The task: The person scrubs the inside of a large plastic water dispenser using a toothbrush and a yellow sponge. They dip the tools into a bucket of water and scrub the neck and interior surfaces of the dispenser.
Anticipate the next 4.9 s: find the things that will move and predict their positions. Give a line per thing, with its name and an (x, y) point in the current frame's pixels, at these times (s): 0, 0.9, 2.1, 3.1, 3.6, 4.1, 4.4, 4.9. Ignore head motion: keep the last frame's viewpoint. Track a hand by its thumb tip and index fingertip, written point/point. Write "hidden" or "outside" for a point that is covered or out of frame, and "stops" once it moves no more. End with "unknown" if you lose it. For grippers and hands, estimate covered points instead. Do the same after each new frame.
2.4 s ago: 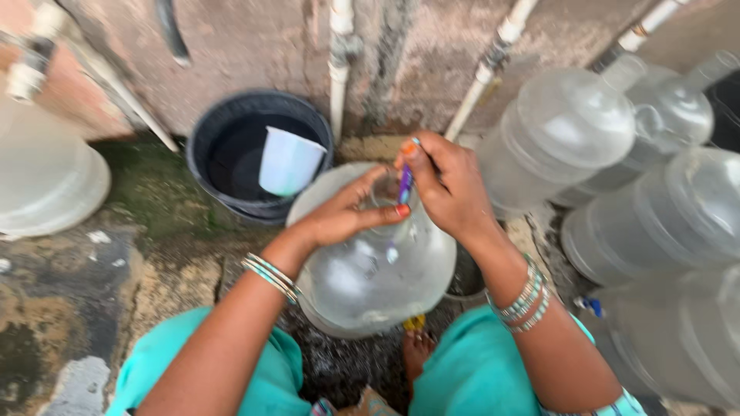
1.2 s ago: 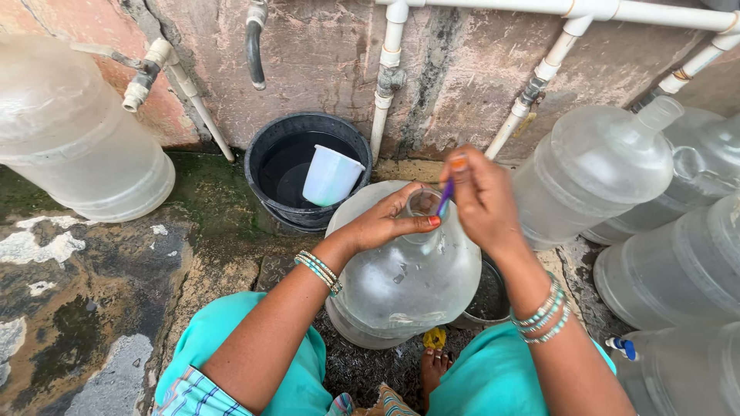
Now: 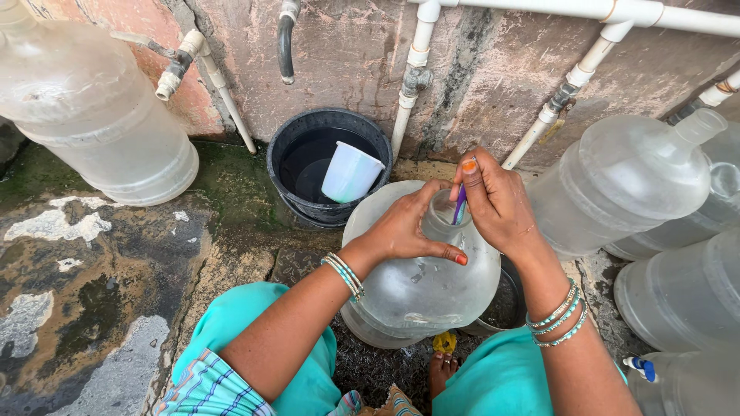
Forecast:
purple and teal toothbrush: (459, 211) (440, 208) (442, 220) (454, 208) (448, 210) (446, 210) (458, 207) (450, 210)
left hand: (459, 260)/(450, 200) (437, 265)/(447, 209) (432, 259)/(449, 199) (423, 225)/(463, 187) (446, 229)/(452, 194) (448, 233)/(450, 198) (450, 196)/(456, 191) (448, 212)/(451, 198)
right hand: (464, 164)/(462, 179) (470, 172)/(475, 189) (445, 181)/(441, 194) (468, 171)/(462, 184) (452, 183)/(453, 187) (451, 191)/(450, 192) (480, 169)/(472, 175) (448, 190)/(452, 192)

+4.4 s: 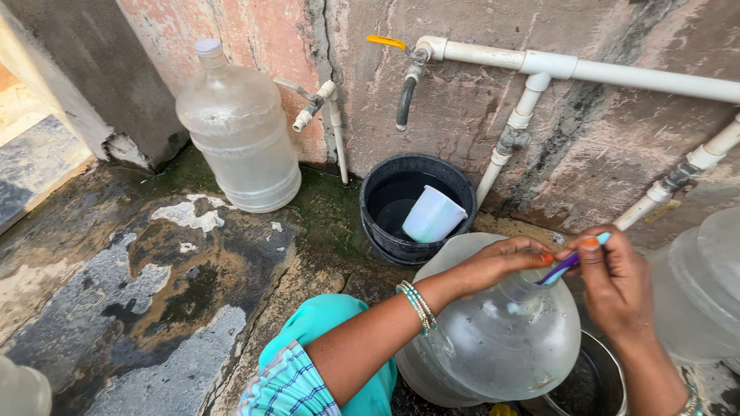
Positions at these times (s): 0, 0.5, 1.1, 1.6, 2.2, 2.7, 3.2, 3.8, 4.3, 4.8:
purple and teal toothbrush: (553, 275) (543, 276) (538, 281) (539, 283) (539, 282) (540, 286) (541, 286) (540, 286) (545, 295) (542, 286)
left hand: (542, 262)/(548, 258) (538, 278)/(542, 264) (537, 270)/(543, 263) (539, 273)/(544, 261) (538, 272)/(546, 260) (539, 276)/(546, 266) (538, 275)/(546, 265) (538, 275)/(546, 266) (542, 283)/(549, 272) (543, 280)/(550, 269)
right hand: (584, 240)/(573, 244) (544, 255)/(547, 258) (541, 260)/(541, 261) (544, 263)/(541, 262) (546, 264)/(541, 260) (547, 267)/(542, 262) (547, 268)/(542, 260) (546, 268)/(542, 261) (552, 277)/(547, 272) (553, 265)/(545, 266)

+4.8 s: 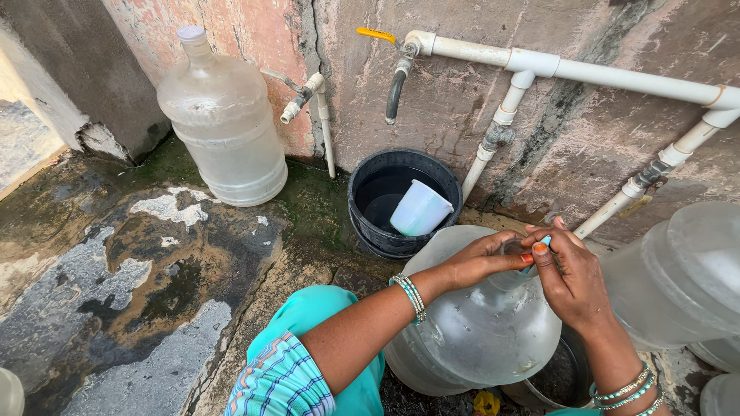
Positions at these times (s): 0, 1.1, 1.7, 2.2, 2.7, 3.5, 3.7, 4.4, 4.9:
purple and teal toothbrush: (526, 265) (525, 254) (526, 251) (535, 249) (626, 247) (546, 346) (554, 343) (604, 263) (564, 240)
large translucent plastic water jug: (475, 311) (475, 310) (473, 307) (474, 306) (474, 308) (474, 299) (475, 296) (476, 301) (474, 305)
left hand: (526, 260)/(533, 251) (523, 263)/(528, 248) (524, 261)/(523, 254) (527, 259)/(528, 245) (522, 260)/(522, 239) (514, 260)/(517, 248) (517, 263)/(517, 249) (527, 264)/(528, 246) (517, 258)/(527, 239)
right hand: (536, 243)/(529, 245) (532, 242)/(526, 235) (535, 238)/(525, 236) (550, 227)/(532, 230) (707, 239)/(677, 243) (538, 347)/(541, 346) (546, 335)/(551, 334) (625, 254)/(627, 253) (600, 212)/(596, 214)

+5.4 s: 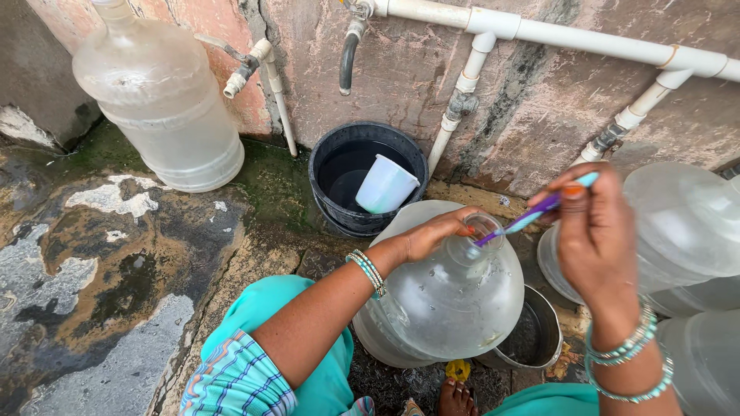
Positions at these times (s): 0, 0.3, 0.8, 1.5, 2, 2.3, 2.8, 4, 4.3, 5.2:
purple and teal toothbrush: (530, 217) (554, 210) (560, 210) (492, 230) (492, 236) (569, 223) (569, 223) (483, 252) (486, 253) (530, 285)
large translucent plastic water jug: (441, 284) (440, 284) (440, 283) (440, 285) (441, 287) (439, 285) (438, 286) (441, 289) (437, 288) (425, 279)
left hand: (472, 233)/(492, 222) (465, 221)/(481, 210) (465, 220)/(480, 210) (464, 217)/(487, 215) (462, 220)/(484, 213) (464, 218)/(484, 214) (460, 226)/(474, 212) (480, 290)/(496, 232) (475, 292)/(494, 227) (463, 279)/(473, 227)
right hand: (568, 182)/(558, 188) (594, 181)/(589, 186) (608, 184)/(598, 187) (522, 186)/(519, 191) (512, 197)/(508, 204) (626, 191)/(609, 201) (618, 197)/(600, 207) (485, 215)/(484, 221) (500, 209)/(495, 221) (532, 264)/(537, 270)

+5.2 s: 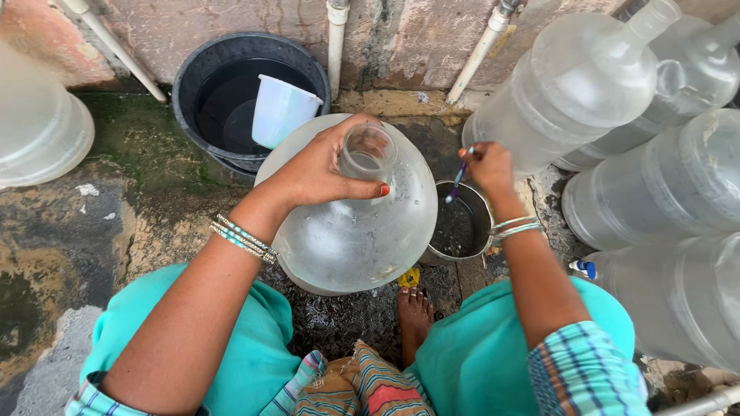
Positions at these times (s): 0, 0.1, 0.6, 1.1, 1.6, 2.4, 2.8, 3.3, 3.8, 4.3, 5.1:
purple and teal toothbrush: (459, 176) (443, 194) hidden hidden hidden (410, 112) (384, 140) (388, 148) (405, 147) (398, 151) (394, 141)
large translucent plastic water jug: (346, 206) (343, 203) (343, 203) (344, 201) (348, 197) (346, 208) (348, 207) (354, 209) (366, 209) (359, 215) (354, 208)
left hand: (385, 194)/(385, 132) (383, 195)/(384, 128) (384, 189)/(388, 131) (381, 174)/(380, 107) (382, 172)/(378, 101) (368, 187)/(390, 129) (363, 187)/(386, 126) (365, 194)/(396, 136) (380, 194)/(409, 134) (401, 200)/(397, 130) (397, 187)/(393, 125)
right hand: (457, 155)/(463, 159) (436, 195)/(436, 191) (437, 184)/(443, 182) (434, 193)/(439, 183) (430, 187)/(441, 177) (446, 62)/(443, 61) (393, 92)/(385, 102) (389, 94)/(385, 112) (407, 99)/(406, 114) (398, 104)/(395, 120) (398, 95)/(395, 108)

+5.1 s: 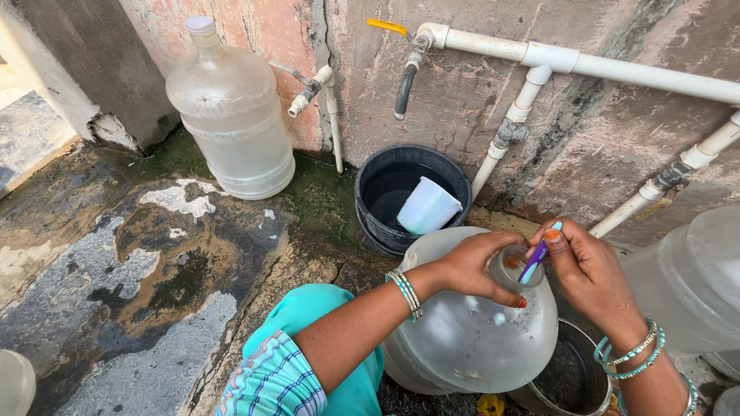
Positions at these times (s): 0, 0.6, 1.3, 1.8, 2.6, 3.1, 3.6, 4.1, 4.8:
purple and teal toothbrush: (530, 269) (524, 258) (519, 257) (592, 246) (531, 268) (551, 261) (518, 274) (519, 264) (565, 253)
left hand: (520, 309)/(529, 255) (506, 287)/(535, 243) (532, 288)/(526, 251) (525, 310)/(529, 261) (490, 309)/(525, 255) (491, 309)/(523, 260) (495, 321)/(522, 276) (497, 311)/(527, 258) (522, 306)/(528, 256)
right hand: (546, 234)/(538, 242) (545, 231)/(531, 236) (542, 224)/(528, 234) (652, 211)/(623, 222) (551, 224)/(543, 236) (585, 227)/(570, 239) (528, 270)/(517, 259) (558, 221)/(535, 233) (616, 229)/(591, 233)

